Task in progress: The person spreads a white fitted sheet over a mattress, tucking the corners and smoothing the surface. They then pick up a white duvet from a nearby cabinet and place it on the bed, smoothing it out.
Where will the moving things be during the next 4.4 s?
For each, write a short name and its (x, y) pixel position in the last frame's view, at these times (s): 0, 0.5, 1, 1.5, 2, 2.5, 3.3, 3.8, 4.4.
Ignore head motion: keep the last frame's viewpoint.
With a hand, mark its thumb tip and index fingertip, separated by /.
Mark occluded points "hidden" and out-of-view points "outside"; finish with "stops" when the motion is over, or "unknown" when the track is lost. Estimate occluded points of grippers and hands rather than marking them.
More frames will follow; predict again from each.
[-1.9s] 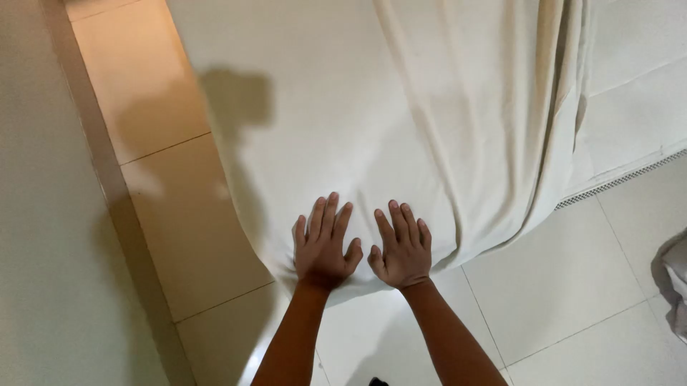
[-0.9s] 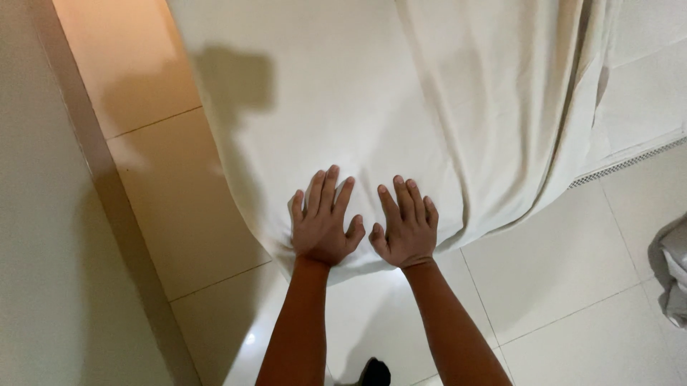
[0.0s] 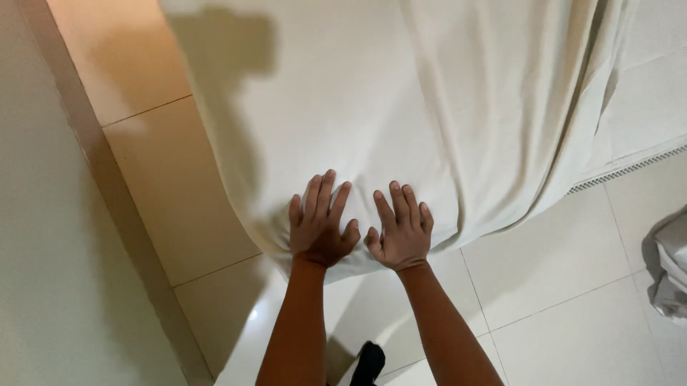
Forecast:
left hand: (352, 221)/(345, 185) (360, 230)/(349, 193) (371, 249)/(358, 204) (493, 346)/(508, 276) unknown
right hand: (374, 224)/(379, 190) (380, 230)/(384, 197) (374, 256)/(389, 217) outside/(537, 313) unknown

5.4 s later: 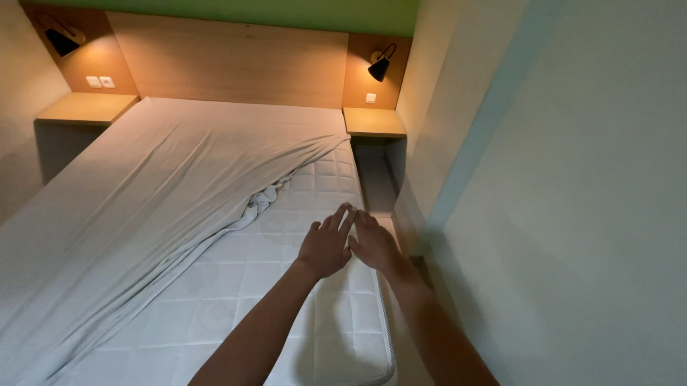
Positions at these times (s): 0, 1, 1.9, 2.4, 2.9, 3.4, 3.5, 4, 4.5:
white fitted sheet: (150, 188) (150, 188) (150, 188) (150, 188) (150, 188) (150, 188) (150, 188) (217, 173) (208, 179)
left hand: (346, 251)/(349, 209) (362, 182)/(355, 152) (316, 179)/(285, 159) (277, 179)/(255, 167) (270, 204)/(248, 205) (256, 215)/(238, 217) (258, 219)/(241, 222) (254, 222)/(239, 224) (244, 214)/(233, 214)
right hand: (350, 242)/(354, 208) (363, 181)/(354, 163) (306, 180)/(285, 170) (292, 171)/(272, 168) (276, 193)/(259, 190) (238, 200)/(227, 193) (227, 201)/(215, 192) (230, 202)/(225, 201) (250, 201)/(245, 199)

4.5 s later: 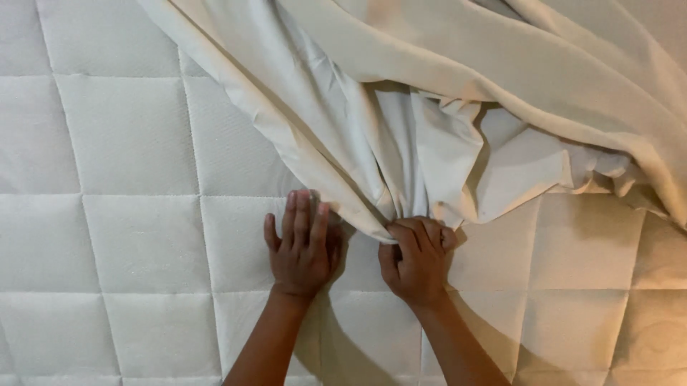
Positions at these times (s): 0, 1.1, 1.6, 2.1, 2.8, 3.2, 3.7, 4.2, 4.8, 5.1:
white fitted sheet: (462, 91) outside hidden hidden outside outside outside outside hidden outside
left hand: (337, 230)/(319, 202) (337, 188)/(348, 167) (252, 327)/(248, 300) outside outside outside/(99, 349) (137, 379)/(132, 347) (127, 380)/(129, 345) (119, 350)/(124, 313) (121, 340)/(122, 305)
right hand: (388, 241)/(390, 228) (383, 220)/(384, 178) (315, 336)/(304, 312) outside outside outside/(142, 365) outside/(157, 360) outside/(158, 356) (128, 374)/(143, 332) (133, 358)/(149, 320)

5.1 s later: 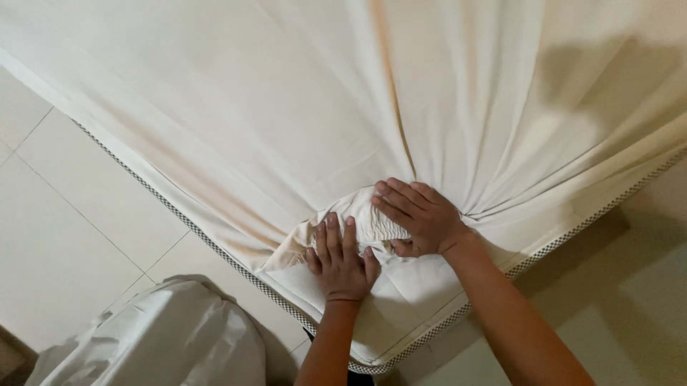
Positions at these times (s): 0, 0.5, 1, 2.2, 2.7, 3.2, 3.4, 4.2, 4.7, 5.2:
white fitted sheet: (360, 107) (365, 120) (356, 131) (356, 114) (335, 85) (313, 105) (310, 108) (307, 67) (296, 71) (273, 99)
left hand: (366, 247)/(347, 219) (362, 244)/(342, 215) (358, 241)/(335, 212) (364, 248)/(340, 220) (360, 235)/(330, 206) (350, 199)/(320, 167) (346, 195)/(321, 165) (350, 215)/(323, 184) (341, 217)/(340, 190) (336, 252)/(325, 236)
right hand: (388, 235)/(375, 196) (391, 222)/(379, 186) (393, 200)/(391, 177) (395, 218)/(389, 191) (401, 201)/(418, 170) (412, 190)/(408, 148) (405, 201)/(398, 173) (396, 259)/(396, 227) (398, 260)/(402, 225) (415, 265)/(413, 235)

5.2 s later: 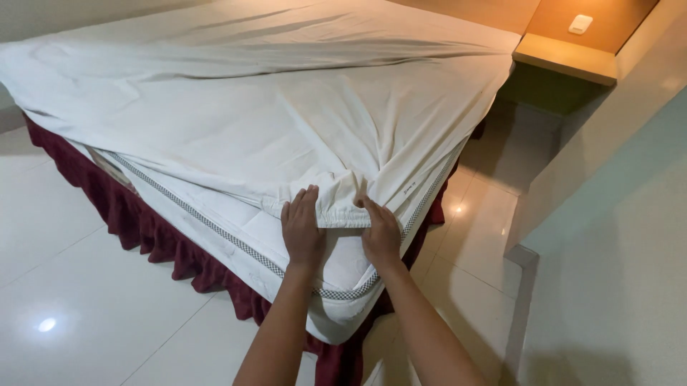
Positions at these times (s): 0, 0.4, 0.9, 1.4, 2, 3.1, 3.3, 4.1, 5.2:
white fitted sheet: (290, 102) (283, 130) (289, 157) (296, 187) (301, 202) (303, 204) (310, 202) (314, 204) (314, 210)
left hand: (318, 213)/(313, 187) (312, 286)/(308, 252) (317, 331)/(316, 302) (332, 354)/(319, 333) (328, 371)/(324, 348) (355, 382)/(352, 368) (364, 377)/(359, 365) (359, 382)/(357, 374) (366, 384)/(373, 367)
right hand: (372, 229)/(365, 196) (381, 267)/(366, 231) (396, 315)/(384, 282) (394, 336)/(385, 310) (391, 350)/(381, 327) (374, 360)/(371, 358) (386, 363)/(380, 357) (376, 367)/(377, 360) (384, 371)/(379, 366)

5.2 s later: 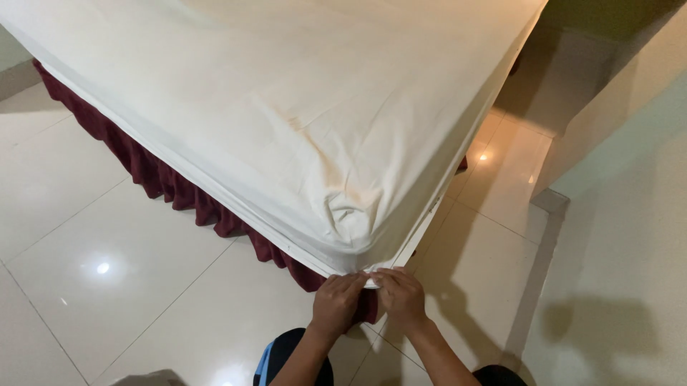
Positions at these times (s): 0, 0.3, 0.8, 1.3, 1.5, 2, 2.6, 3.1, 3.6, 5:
white fitted sheet: (301, 107) (300, 115) (299, 118) (299, 123) (307, 113) (303, 80) stops
left hand: (360, 289)/(367, 273) (363, 299)/(364, 281) (362, 298)/(363, 282) (360, 309)/(361, 282) (352, 302)/(358, 286) (332, 229)/(322, 205) (343, 175)/(326, 145) (333, 205)/(325, 181) (294, 221)/(299, 210) (307, 186)/(294, 163)
right hand: (380, 280)/(375, 275) (376, 289)/(370, 279) (377, 294)/(371, 286) (370, 285)/(368, 278) (370, 292)/(365, 286) (377, 229)/(376, 217) (350, 180)/(349, 154) (352, 178)/(353, 161) (354, 180)/(353, 164) (346, 163)/(345, 149)

